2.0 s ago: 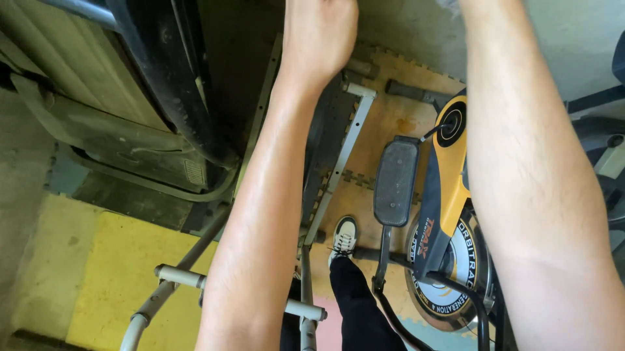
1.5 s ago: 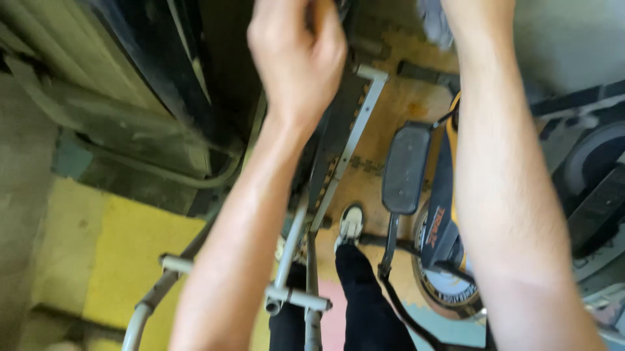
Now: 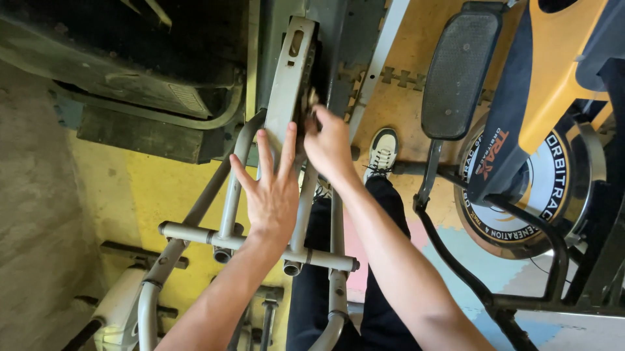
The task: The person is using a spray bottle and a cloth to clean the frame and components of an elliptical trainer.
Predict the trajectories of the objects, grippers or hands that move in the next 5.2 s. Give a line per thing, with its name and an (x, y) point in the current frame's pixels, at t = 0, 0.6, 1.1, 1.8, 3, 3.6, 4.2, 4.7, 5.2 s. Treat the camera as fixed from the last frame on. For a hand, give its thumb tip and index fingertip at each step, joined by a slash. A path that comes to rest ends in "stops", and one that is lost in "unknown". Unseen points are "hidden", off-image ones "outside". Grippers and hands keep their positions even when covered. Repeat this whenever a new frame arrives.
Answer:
grey cloth: (311, 102) (318, 85) (318, 80) (329, 76) (328, 54) (326, 74) (315, 123) (326, 80) (345, 124)
left hand: (285, 184)/(283, 166) (290, 173)/(291, 146) (290, 170)/(290, 144) (290, 171)/(295, 136) (289, 176)/(288, 147) (291, 173)/(289, 146) (291, 174)/(291, 150) (289, 170)/(289, 138) (290, 165)/(295, 124)
right hand: (311, 118)/(306, 107) (314, 104)/(312, 83) (321, 90)/(320, 81) (332, 86)/(332, 69) (326, 81)/(317, 59) (325, 86)/(316, 72) (320, 130)/(324, 108) (321, 94)/(328, 72) (356, 123)/(347, 112)

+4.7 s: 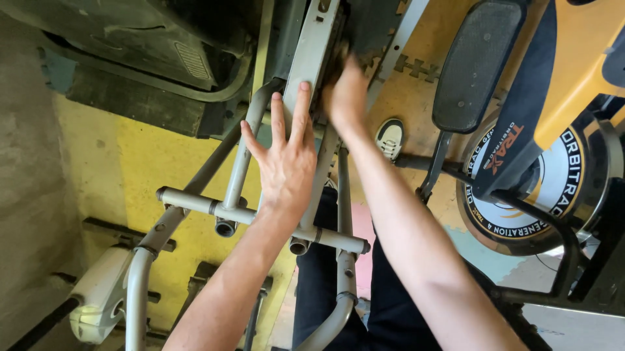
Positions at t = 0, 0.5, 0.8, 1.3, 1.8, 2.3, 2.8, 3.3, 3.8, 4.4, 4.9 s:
grey cloth: (338, 59) (357, 103) (366, 63) (332, 86) (336, 40) (336, 51) (341, 94) (347, 37) (327, 86) (319, 102) (339, 54)
left hand: (296, 147)/(299, 113) (297, 142)/(305, 99) (304, 149)/(306, 127) (289, 154)/(292, 142) (293, 147)/(297, 113) (291, 153)/(295, 124) (290, 154)/(296, 124) (285, 169)/(287, 154) (289, 165)/(292, 141) (297, 162)/(307, 129) (293, 161)/(293, 150)
right hand: (332, 73)/(341, 50) (368, 103)/(360, 90) (367, 83)/(368, 57) (326, 110)/(328, 90) (340, 54)/(339, 19) (330, 70)/(328, 48) (344, 115)/(340, 90) (342, 73)/(349, 34) (319, 102)/(321, 83) (310, 114)/(315, 101) (340, 70)/(353, 46)

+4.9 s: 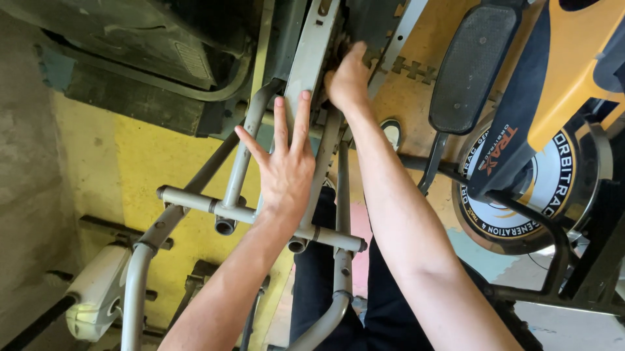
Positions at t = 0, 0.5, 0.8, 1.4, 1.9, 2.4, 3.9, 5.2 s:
grey cloth: (341, 54) (348, 109) (374, 77) (335, 90) (337, 64) (328, 101) (334, 64) (340, 68)
left hand: (293, 158)/(293, 147) (296, 163)/(295, 155) (304, 140)/(308, 101) (288, 167)/(290, 153) (289, 161)/(297, 126) (289, 161)/(289, 149) (295, 169)/(296, 151) (294, 168)/(294, 155)
right hand: (341, 69)/(355, 46) (363, 110)/(364, 86) (381, 89)/(386, 63) (317, 116)/(338, 79) (340, 80)/(340, 58) (334, 105)/(321, 99) (329, 91)/(325, 55) (325, 97)/(343, 51)

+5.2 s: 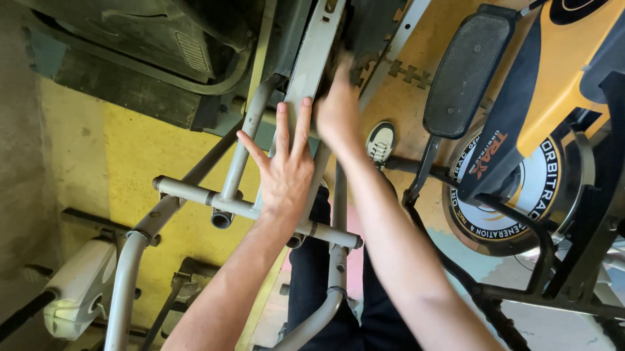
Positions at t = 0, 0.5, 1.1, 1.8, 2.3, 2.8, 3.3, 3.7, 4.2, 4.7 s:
grey cloth: (344, 63) (351, 101) (342, 75) (342, 56) (337, 67) (344, 67) (383, 55) (346, 56) (349, 48) (342, 69)
left hand: (295, 160)/(295, 147) (294, 140)/(306, 105) (293, 147)/(301, 114) (296, 139)/(303, 106) (302, 138)/(308, 108) (298, 139)/(304, 116) (300, 138)/(307, 113) (291, 153)/(297, 125) (289, 156)/(300, 122) (295, 151)/(300, 121)
right hand: (328, 91)/(347, 47) (358, 115)/(345, 97) (331, 95)/(345, 61) (336, 77)/(343, 54) (342, 87)/(333, 67) (337, 86)/(337, 80) (378, 80)/(369, 54) (336, 86)/(349, 54) (345, 70)/(341, 53) (340, 94)/(349, 66)

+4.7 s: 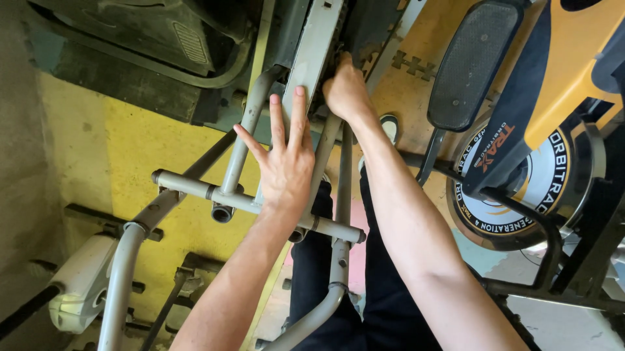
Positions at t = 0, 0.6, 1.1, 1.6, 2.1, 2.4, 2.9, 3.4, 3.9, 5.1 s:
grey cloth: (339, 59) (353, 37) (347, 84) (377, 40) (335, 96) (350, 21) (335, 85) (354, 10) (346, 73) (349, 40)
left hand: (292, 145)/(296, 114) (288, 147)/(300, 107) (291, 148)/(300, 117) (295, 153)/(308, 110) (300, 152)/(312, 117) (286, 155)/(296, 119) (294, 151)/(296, 123) (287, 148)/(296, 110) (294, 146)/(296, 124) (291, 150)/(295, 119)
right hand: (337, 85)/(346, 55) (351, 52)/(359, 34) (357, 87)/(363, 62) (377, 58)/(377, 37) (320, 117)/(332, 95) (351, 47)/(346, 34) (330, 100)/(330, 87) (358, 24)/(353, 10) (353, 84)/(347, 73) (345, 59)/(344, 47)

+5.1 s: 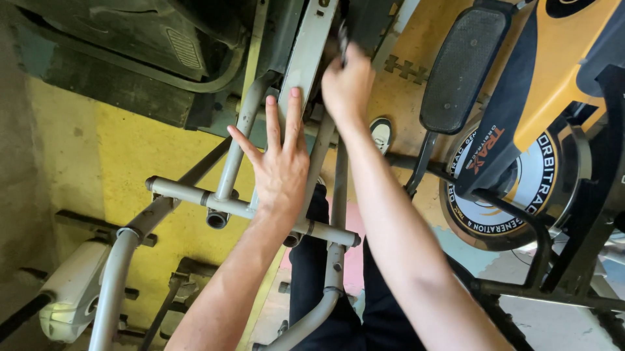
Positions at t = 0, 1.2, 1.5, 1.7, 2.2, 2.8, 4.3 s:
grey cloth: (343, 41) (350, 29) (331, 70) (346, 99) (378, 61) (325, 84) (356, 24)
left hand: (286, 150)/(289, 119) (285, 148)/(292, 113) (286, 152)/(289, 140) (293, 151)/(294, 140) (294, 148)/(301, 110) (295, 147)/(297, 118) (283, 151)/(290, 114)
right hand: (339, 60)/(338, 48) (342, 51)/(344, 35) (327, 100)/(328, 82) (350, 105)/(350, 88) (371, 74)/(374, 50) (318, 113)/(325, 99) (353, 61)/(352, 27)

